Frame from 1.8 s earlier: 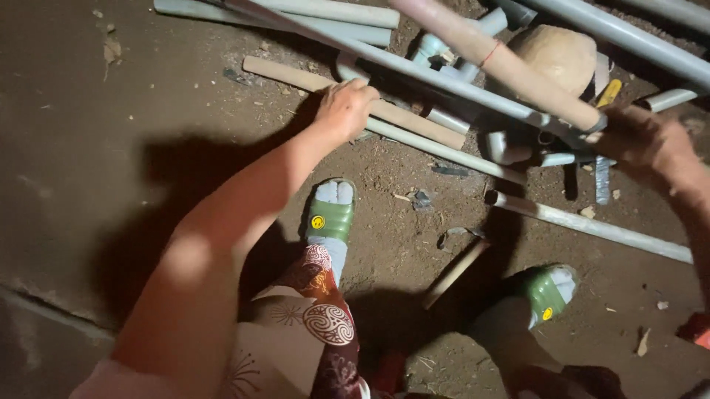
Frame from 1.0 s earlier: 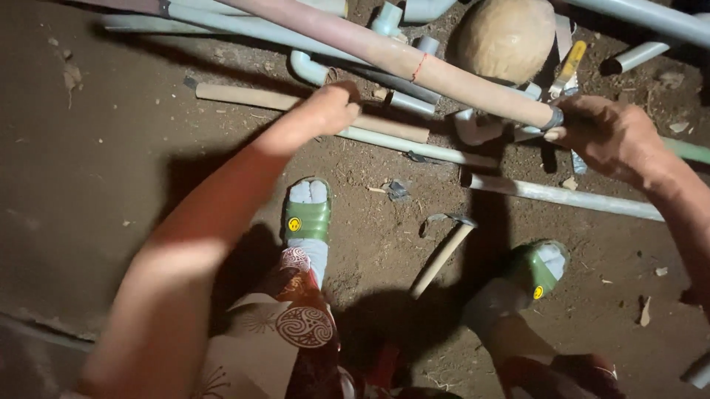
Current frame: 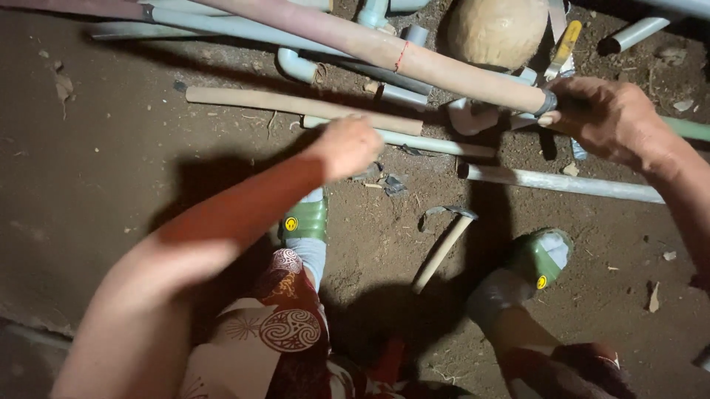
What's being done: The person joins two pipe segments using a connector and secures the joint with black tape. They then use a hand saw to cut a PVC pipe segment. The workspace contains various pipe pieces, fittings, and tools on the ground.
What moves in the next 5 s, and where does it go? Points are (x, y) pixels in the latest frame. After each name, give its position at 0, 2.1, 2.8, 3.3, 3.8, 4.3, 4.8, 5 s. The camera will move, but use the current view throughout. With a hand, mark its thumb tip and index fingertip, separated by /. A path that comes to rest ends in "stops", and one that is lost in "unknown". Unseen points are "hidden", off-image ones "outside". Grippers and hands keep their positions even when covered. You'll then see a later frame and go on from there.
green pipe joined to tan and pink hoses: (510, 93) (474, 120) (545, 139) stops
black tape strip: (369, 171) (344, 151) (429, 171) (440, 157) (441, 152) (465, 151) (475, 169) (478, 163)
left hand: (361, 148)/(355, 161) (329, 142)/(332, 136) (405, 153)/(418, 146) (440, 128)/(438, 112) (439, 114)/(430, 91) (456, 167)/(467, 113) (449, 188)/(456, 174) (443, 184)/(448, 174)
right hand: (557, 131)/(552, 95) (509, 134)/(507, 112) (443, 191)/(434, 162) (460, 203)/(452, 197) (457, 219)/(453, 210) (490, 160)/(467, 169) (502, 146)/(504, 163) (516, 131)/(514, 150)

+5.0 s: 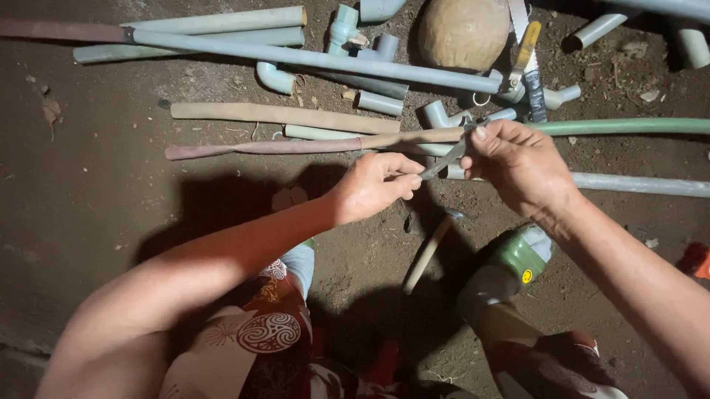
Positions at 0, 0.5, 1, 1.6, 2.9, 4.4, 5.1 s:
green pipe joined to tan and pink hoses: (555, 129) (555, 129) (555, 129) (553, 130) (416, 118) (426, 85) (530, 106)
black tape strip: (446, 160) (458, 150) (450, 187) (411, 202) (413, 104) (427, 139) (429, 123)
left hand: (415, 182)/(420, 173) (413, 181)/(420, 172) (409, 215)/(413, 202) (409, 210)/(413, 202) (392, 126)/(407, 111) (432, 181)/(422, 199) (470, 53)/(466, 89)
right hand: (478, 126)/(478, 144) (504, 109)/(501, 119) (494, 149)/(488, 151) (475, 150)/(474, 131) (440, 152)/(431, 125) (447, 110)/(439, 87) (447, 137)/(433, 102)

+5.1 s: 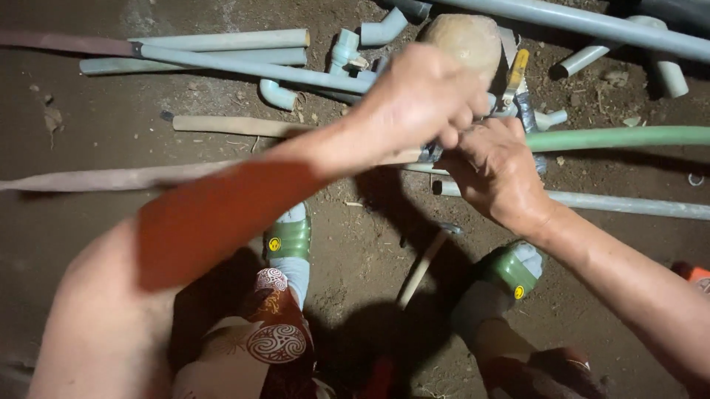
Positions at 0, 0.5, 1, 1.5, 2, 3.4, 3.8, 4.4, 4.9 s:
green pipe joined to tan and pink hoses: (538, 142) (555, 147) (558, 150) (461, 124) (464, 106) (466, 94) (466, 86) (448, 110) (540, 159)
black tape strip: (436, 147) (441, 140) (433, 125) (442, 143) (434, 150) (415, 129) (435, 134) (451, 157) (432, 157)
left hand: (477, 85)/(472, 117) (451, 96)/(445, 121) (437, 74)/(420, 77) (425, 160)/(415, 148) (422, 165)/(431, 157) (386, 146)/(390, 144) (408, 170)/(408, 176) (452, 198)/(445, 201) (468, 122)/(461, 145)
right hand: (451, 159)/(439, 126) (452, 157)/(451, 141) (462, 166)/(445, 146) (483, 141)/(460, 123) (494, 125)/(472, 113) (493, 112)/(477, 102) (492, 103)/(476, 86) (467, 126)/(457, 102) (440, 158)/(437, 152)

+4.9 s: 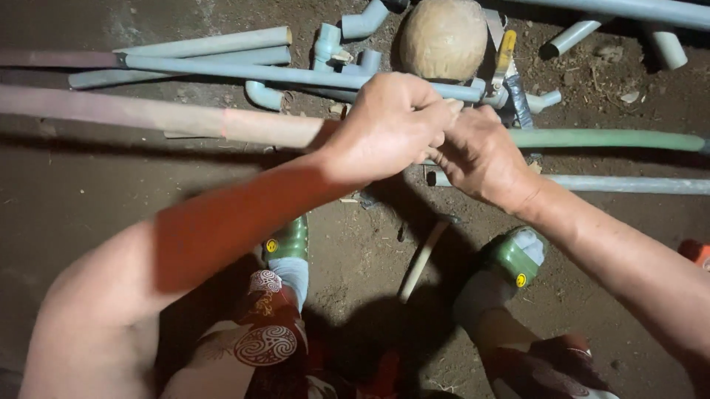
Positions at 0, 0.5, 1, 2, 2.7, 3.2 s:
green pipe joined to tan and pink hoses: (527, 139) (520, 146) (559, 161) (543, 126) (447, 147) (445, 158)
black tape strip: (417, 145) (407, 146) (421, 142) (417, 124) (426, 149) (431, 163)
left hand: (446, 105)/(442, 131) (407, 102)/(391, 105) (431, 64)/(420, 77) (413, 159)/(419, 162) (425, 169)/(414, 164) (422, 183)/(407, 181)
right hand: (426, 145)/(422, 140) (426, 170)/(423, 145) (450, 164)/(422, 138) (430, 134)/(432, 105) (450, 167)/(451, 153) (466, 158)/(460, 133)

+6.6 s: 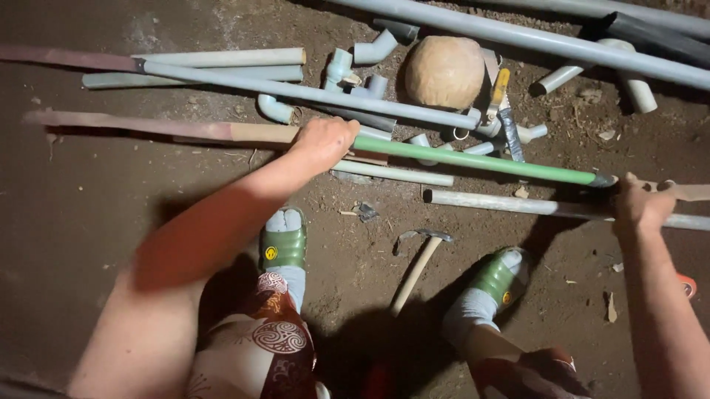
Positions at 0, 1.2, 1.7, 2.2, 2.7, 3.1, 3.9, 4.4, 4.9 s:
green pipe joined to tan and pink hoses: (466, 161) (423, 163) (403, 159) (415, 174) stops
hand saw blade with black taped handle: (505, 116) (505, 116) (505, 100) (506, 109) (546, 102) (616, 76) (527, 141) (521, 148) (525, 148)
long blue-grey PVC pipe: (532, 40) (532, 40) (532, 40) (532, 40) outside outside (292, 79) (277, 32) (258, 26)
left hand: (342, 136)/(340, 135) (326, 156)/(309, 134) (322, 151)/(306, 127) (321, 72)/(319, 49) (343, 17)/outside (275, 58)/(284, 34) (309, 141)/(311, 103) (268, 88)/(284, 64) (245, 72)/(251, 35)
right hand: (632, 177)/(656, 179) (526, 198)/(538, 191) (507, 155)/(526, 131) (507, 173)/(523, 153) (514, 180)/(521, 165) (536, 174)/(539, 147) (533, 206)/(533, 182) (521, 212)/(519, 196) (522, 208)/(528, 180)

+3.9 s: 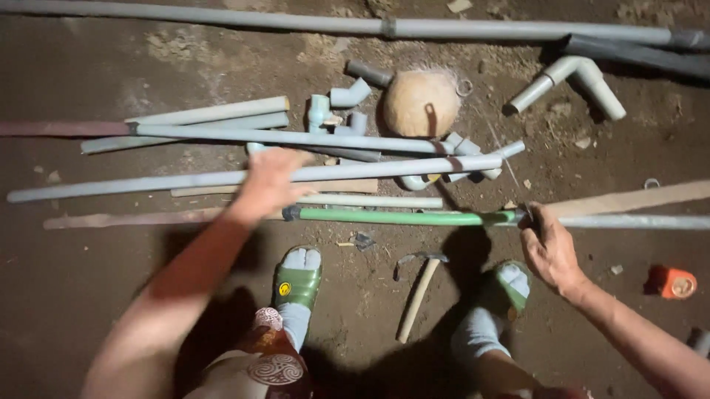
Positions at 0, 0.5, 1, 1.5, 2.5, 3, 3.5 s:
hand saw blade with black taped handle: (510, 172) (505, 179) (508, 181) (516, 197) (526, 184) (513, 183) (506, 182)
long blue-grey PVC pipe: (257, 176) (244, 135) (235, 118) (250, 136) (242, 98) (297, 92) (280, 82)
left hand: (304, 189)/(303, 154) (263, 143)/(276, 120) (243, 129)/(246, 97) (366, 116)/(388, 75) (408, 99)/(432, 89) (393, 110)/(403, 77) (363, 107)/(370, 75)
right hand: (529, 232)/(526, 207) (519, 238)/(515, 222) (518, 234)/(520, 206) (502, 224)/(508, 191) (542, 243)/(542, 214) (531, 234)/(530, 213) (522, 241)/(521, 221)

